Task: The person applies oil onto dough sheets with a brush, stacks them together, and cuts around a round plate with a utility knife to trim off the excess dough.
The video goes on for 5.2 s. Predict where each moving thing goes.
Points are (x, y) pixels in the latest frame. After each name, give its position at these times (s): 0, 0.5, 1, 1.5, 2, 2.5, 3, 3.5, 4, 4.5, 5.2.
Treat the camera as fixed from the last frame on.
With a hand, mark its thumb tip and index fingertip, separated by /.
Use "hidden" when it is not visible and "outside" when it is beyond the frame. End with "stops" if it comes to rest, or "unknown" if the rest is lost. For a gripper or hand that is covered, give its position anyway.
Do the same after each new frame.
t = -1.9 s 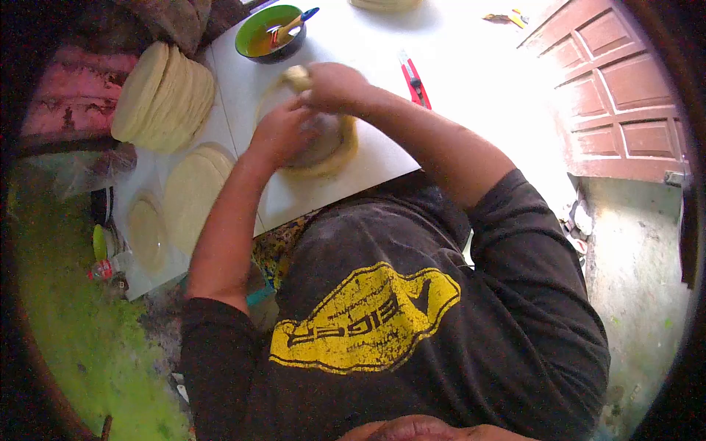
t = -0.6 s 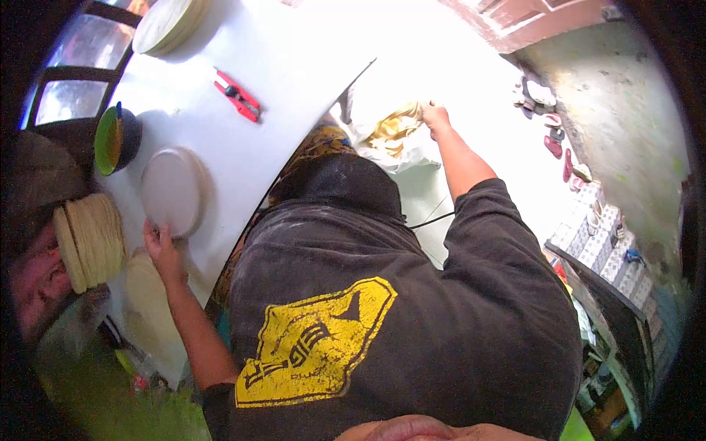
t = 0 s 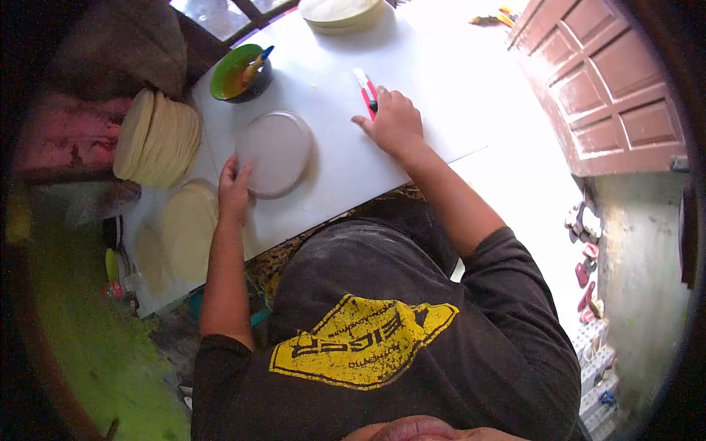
round gray plate: (274, 153) (272, 153) (266, 143) (422, 135) (414, 123) stops
red utility knife: (370, 98) (302, 120) (317, 116) (488, 126) (412, 105) (423, 112) stops
neat round stack of dough sheets: hidden hidden (276, 156) (276, 156) (276, 156) (272, 155) (277, 155) (245, 117) outside outside outside
left hand: (249, 163)/(237, 155) (252, 159)/(244, 150) (244, 173)/(224, 156) (379, 164)/(385, 157) (362, 182)/(365, 165) (292, 203)/(281, 179) (275, 209)/(264, 189) (223, 143)/(241, 123) outside outside/(323, 4) (325, 3)/(322, 6)
right hand: (365, 114)/(384, 98) (302, 137)/(316, 132) (312, 129)/(317, 111) (472, 128)/(473, 114) (410, 111)/(418, 97) (287, 134)/(299, 119) (286, 123)/(298, 116) (224, 99)/(231, 79) outside outside outside

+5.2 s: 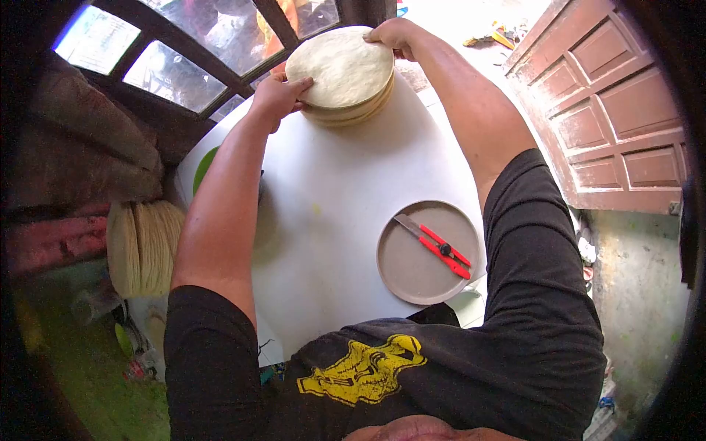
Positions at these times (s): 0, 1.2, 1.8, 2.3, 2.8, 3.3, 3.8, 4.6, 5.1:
batch of dough sheets: (120, 248) hidden hidden (130, 256) (137, 233) (127, 239) (128, 347) (219, 341) (219, 341)
batch of dough sheets: hidden hidden hidden hidden hidden hidden hidden (145, 240) (161, 209)
left hand: (313, 79)/(309, 81) (243, 371)/(230, 360) (237, 369)/(232, 361) (135, 322)/(130, 306) (115, 254)/(126, 247) (113, 257)/(119, 248) (131, 370)/(125, 358) (146, 324)/(138, 311) (124, 252)/(122, 245)
right hand: (361, 39)/(366, 45) (248, 349)/(233, 346) (239, 356)/(230, 347) (117, 216)/(126, 203) (119, 212)/(131, 208) (101, 232)/(116, 219) (101, 374)/(102, 351) (132, 235)/(140, 217) (137, 193)/(152, 176)

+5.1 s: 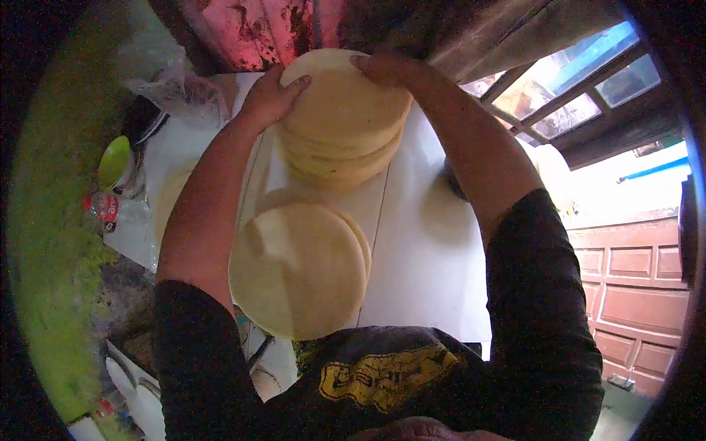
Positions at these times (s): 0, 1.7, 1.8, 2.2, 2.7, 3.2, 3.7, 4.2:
batch of dough sheets: (344, 95) hidden hidden (298, 266) stops
thin round dough sheet: hidden hidden hidden (300, 285) (299, 293) (299, 288) (296, 279) (413, 209)

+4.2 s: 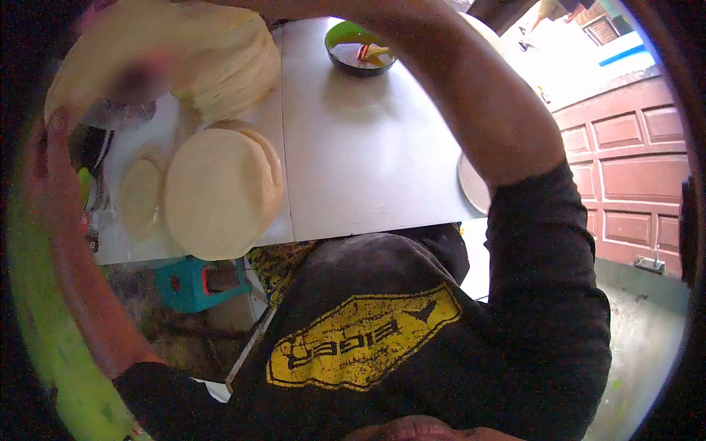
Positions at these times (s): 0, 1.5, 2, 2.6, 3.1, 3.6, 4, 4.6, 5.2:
blue-handled pastry brush: hidden (352, 27) (356, 33) (357, 37) (362, 164) (383, 161) (288, 188) (242, 185) hidden
thin round dough sheet: (149, 53) (372, 163) stops
thin round dough sheet: (219, 193) (219, 193) (219, 193) (219, 193) (219, 193) (219, 193) (218, 195) (208, 190) (168, 143)
left hand: (70, 113)/(65, 112) (346, 68)/(322, 52) (349, 71)/(321, 49) (345, 74)/(320, 50) (344, 230)/(342, 198) (249, 249)/(238, 219) (240, 255)/(234, 233) (231, 246)/(223, 228) (127, 199)/(125, 192)
right hand: outside (340, 22)/(348, 27) (356, 19)/(355, 26) (354, 22)/(355, 29) (372, 172)/(369, 163) (377, 169)/(375, 162) (274, 199)/(259, 192) (240, 206)/(232, 194) (158, 134)/(152, 116)

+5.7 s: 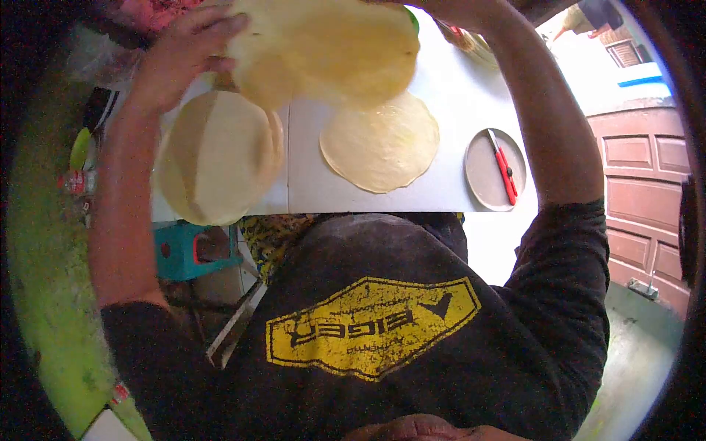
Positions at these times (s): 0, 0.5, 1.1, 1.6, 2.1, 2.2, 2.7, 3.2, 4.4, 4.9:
blue-handled pastry brush: hidden (455, 144) (449, 172) (405, 111) (392, 178) (414, 142) (281, 157) (246, 175) hidden hidden
thin round dough sheet: (322, 50) (381, 114) (381, 133) (377, 138) stops
thin round dough sheet: (216, 158) (216, 158) (216, 158) (216, 158) (216, 158) (216, 158) (213, 160) (212, 157) (173, 94) (324, 51)
left hand: (210, 31)/(219, 19) (355, 145)/(363, 134) (352, 183)/(358, 172) (348, 199)/(354, 179) (243, 221)/(236, 196) (236, 221)/(228, 198) (231, 219)/(225, 201) (221, 213)/(219, 202) (108, 125)/(109, 113) (251, 26)/(251, 26)
right hand: outside (439, 142)/(439, 135) (434, 178)/(432, 172) (393, 120)/(396, 107) (398, 175)/(396, 164) (398, 150)/(401, 141) (273, 166)/(258, 159) (249, 193)/(241, 176) (164, 58)/(167, 37) (380, 4)/outside

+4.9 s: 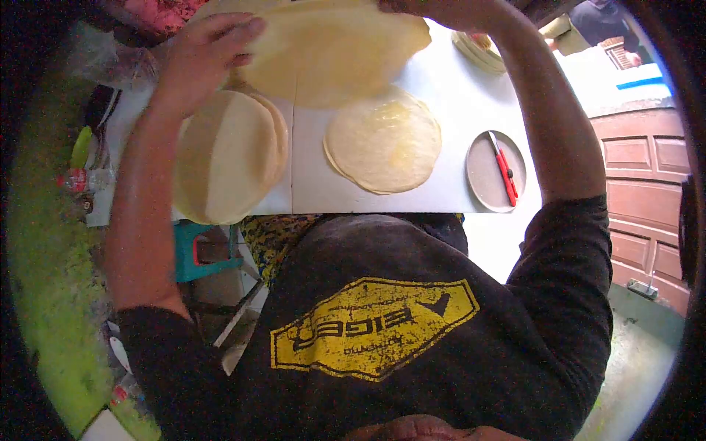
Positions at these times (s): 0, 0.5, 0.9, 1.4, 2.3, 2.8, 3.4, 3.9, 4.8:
blue-handled pastry brush: hidden (449, 148) (449, 166) (423, 107) (346, 118) (266, 172) (258, 175) (205, 118) (476, 44)
thin round dough sheet: (329, 50) (381, 123) (382, 133) (381, 140) stops
thin round dough sheet: (225, 158) (225, 158) (225, 158) (225, 158) (225, 158) (213, 159) (213, 160) (203, 147) (394, 56)
left hand: (258, 21)/(258, 22) (357, 161)/(362, 149) (354, 179)/(362, 168) (352, 196)/(356, 181) (232, 219)/(226, 194) (230, 221)/(227, 207) (222, 217)/(224, 208) (176, 182)/(171, 169) (351, 48)/(343, 42)
right hand: (388, 3)/outside (437, 146)/(435, 142) (435, 170)/(433, 163) (416, 114)/(415, 100) (331, 128)/(343, 124) (264, 187)/(252, 178) (260, 192)/(251, 181) (206, 140)/(203, 124) (438, 26)/(448, 24)

